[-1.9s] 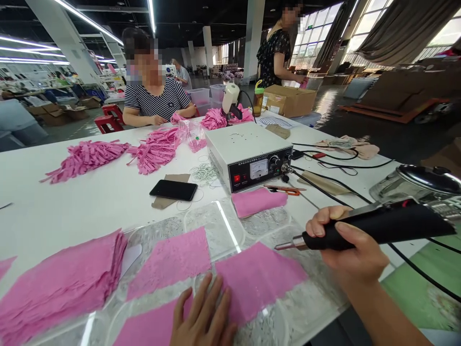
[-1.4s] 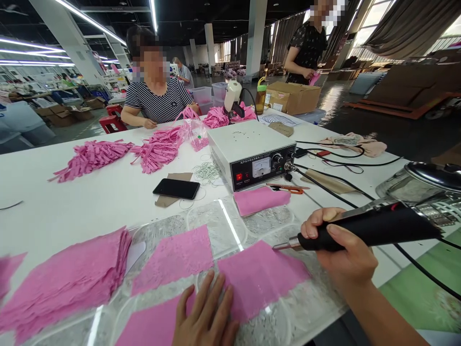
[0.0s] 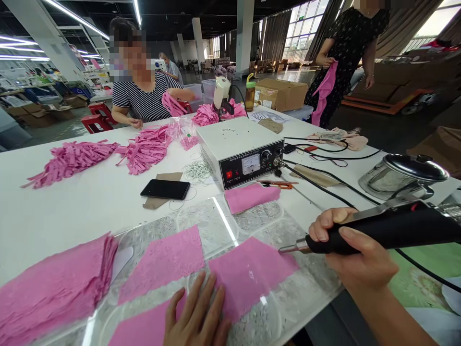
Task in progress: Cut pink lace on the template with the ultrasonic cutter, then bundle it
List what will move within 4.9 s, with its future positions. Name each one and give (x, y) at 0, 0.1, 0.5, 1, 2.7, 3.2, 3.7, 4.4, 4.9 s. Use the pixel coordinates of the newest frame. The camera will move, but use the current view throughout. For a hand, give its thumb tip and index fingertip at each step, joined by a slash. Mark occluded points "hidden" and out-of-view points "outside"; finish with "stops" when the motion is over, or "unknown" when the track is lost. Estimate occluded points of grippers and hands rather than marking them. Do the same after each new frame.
black ultrasonic cutter handpiece: (382, 229) (382, 229) (380, 226) (415, 238) hidden hidden (292, 264) hidden hidden
pink lace panel with lining: (251, 274) (251, 274) (251, 274) (251, 274) (244, 274) outside outside outside hidden
pink lace panel: (144, 328) (144, 328) (144, 328) (144, 328) (144, 328) (144, 328) (144, 328) outside (152, 322)
left hand: (215, 310)/(223, 290) (215, 310)/(223, 289) (214, 306)/(223, 289) (213, 305)/(223, 289) (301, 286)/(291, 282) (207, 272)/(209, 276) outside outside outside
right hand: (342, 227)/(338, 223) (340, 227)/(337, 223) (337, 225)/(336, 225) (361, 231)/(358, 227) unknown

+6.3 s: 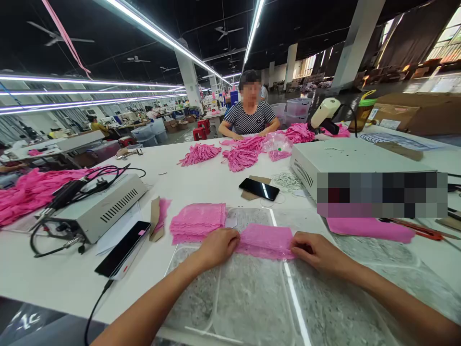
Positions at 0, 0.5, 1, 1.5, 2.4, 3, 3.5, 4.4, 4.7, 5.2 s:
pink lace panel: (265, 241) (266, 241) (265, 245) (268, 242) (263, 219) (278, 197) (267, 253) (263, 289) stops
pink lace panel: hidden hidden hidden hidden (269, 253) (269, 253) (269, 253) (282, 238) (289, 235) (397, 279)
left hand: (242, 243)/(238, 243) (245, 233)/(243, 239) (242, 238)/(236, 243) (252, 220)/(247, 227) (250, 178)/(247, 182) (271, 170)/(270, 175) (239, 268)/(237, 270) (224, 298)/(238, 283) (272, 268)/(276, 236) (323, 301)/(333, 287)
right hand: (292, 247)/(297, 256) (292, 250)/(292, 258) (292, 252)/(294, 259) (297, 239)/(296, 239) (273, 250)/(262, 243) (274, 229)/(280, 207) (301, 272)/(286, 274) (238, 241)/(243, 241) (305, 205)/(304, 216) (431, 307)/(442, 322)

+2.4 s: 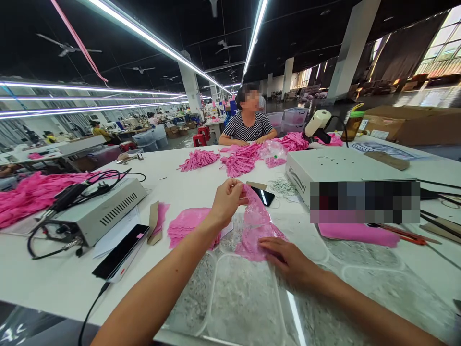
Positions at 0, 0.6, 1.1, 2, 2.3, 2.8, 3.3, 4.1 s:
pink lace panel: (257, 223) (273, 202) (261, 255) (257, 291) stops
pink lace panel: (249, 252) (249, 252) (249, 252) (274, 240) (277, 236) (368, 280) (375, 295) (375, 295)
plain pink lining piece: hidden hidden hidden hidden hidden hidden (356, 222) (346, 225)
left hand: (245, 183)/(243, 187) (264, 177)/(263, 181) (233, 269)/(231, 271) (218, 300)/(232, 285) (266, 270)/(270, 239) (313, 303)/(324, 290) (332, 233)/(330, 228) (330, 224)/(328, 219)
right hand: (267, 254)/(257, 247) (267, 233)/(275, 212) (292, 273)/(278, 276) (234, 244)/(239, 245) (295, 209)/(295, 220) (414, 309)/(425, 323) (376, 231)/(375, 235) (338, 232)/(339, 229)

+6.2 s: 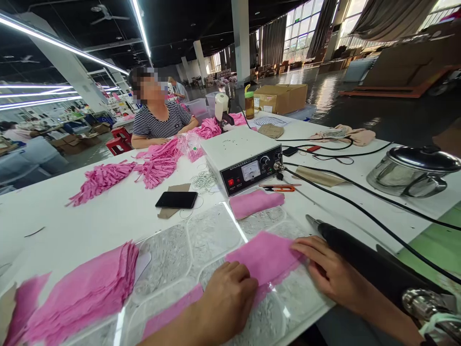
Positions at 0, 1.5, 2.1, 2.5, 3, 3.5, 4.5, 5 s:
pink lace panel: (171, 315) outside outside (194, 341) outside outside outside outside
left hand: (251, 288)/(251, 302) (182, 307)/(190, 309) (159, 322)/(162, 332) outside/(163, 345) outside outside/(149, 345) outside outside
right hand: (311, 257)/(287, 247) (189, 340)/outside outside (219, 292)/(224, 299) (205, 297)/(202, 301) (218, 337)/outside unknown

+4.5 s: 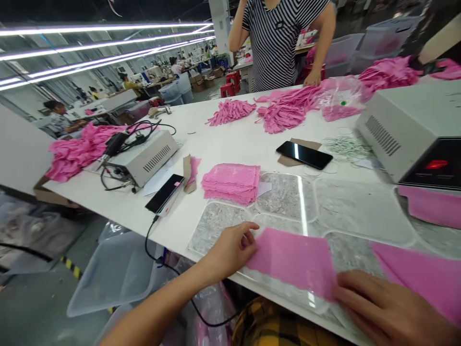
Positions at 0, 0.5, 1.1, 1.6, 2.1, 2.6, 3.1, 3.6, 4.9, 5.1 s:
pink lace panel: (292, 261) (295, 264) (294, 259) (300, 245) stops
pink lace panel: (425, 279) (425, 279) (425, 279) (425, 279) (425, 279) (425, 279) (425, 279) (425, 279) (429, 283) (456, 288)
plain pink lining piece: (421, 273) (421, 273) (421, 273) (421, 273) (421, 273) (421, 273) (421, 273) (421, 273) (404, 264) (426, 269)
left hand: (253, 248)/(261, 231) (254, 252)/(262, 237) (248, 254)/(261, 251) (263, 259)/(279, 249) (264, 262)/(278, 250) (263, 266)/(275, 250) (263, 262)/(277, 248) (262, 260)/(277, 247) (415, 305)/(417, 306) (411, 301)/(420, 307)

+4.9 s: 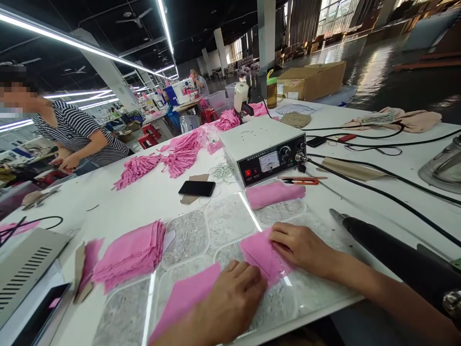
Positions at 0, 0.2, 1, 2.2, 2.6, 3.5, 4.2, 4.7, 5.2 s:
pink lace panel: (270, 261) (276, 256) (284, 250) (283, 254) (282, 253) (283, 255) (283, 256) (285, 252) (290, 249)
plain pink lining piece: (263, 253) (269, 249) (281, 244) (281, 248) (280, 248) (281, 250) (281, 251) (283, 247) (288, 245)
left hand: (261, 290)/(268, 287) (259, 289)/(268, 287) (267, 278)/(280, 273) (262, 280)/(266, 282) (259, 274)/(263, 283) (257, 273)/(260, 282) (257, 273)/(259, 282) (271, 269)/(284, 266) (294, 268)/(307, 254)
right hand: (276, 238)/(273, 249) (292, 236)/(287, 241) (332, 249)/(325, 247) (326, 246)/(318, 244) (324, 245)/(319, 244) unknown

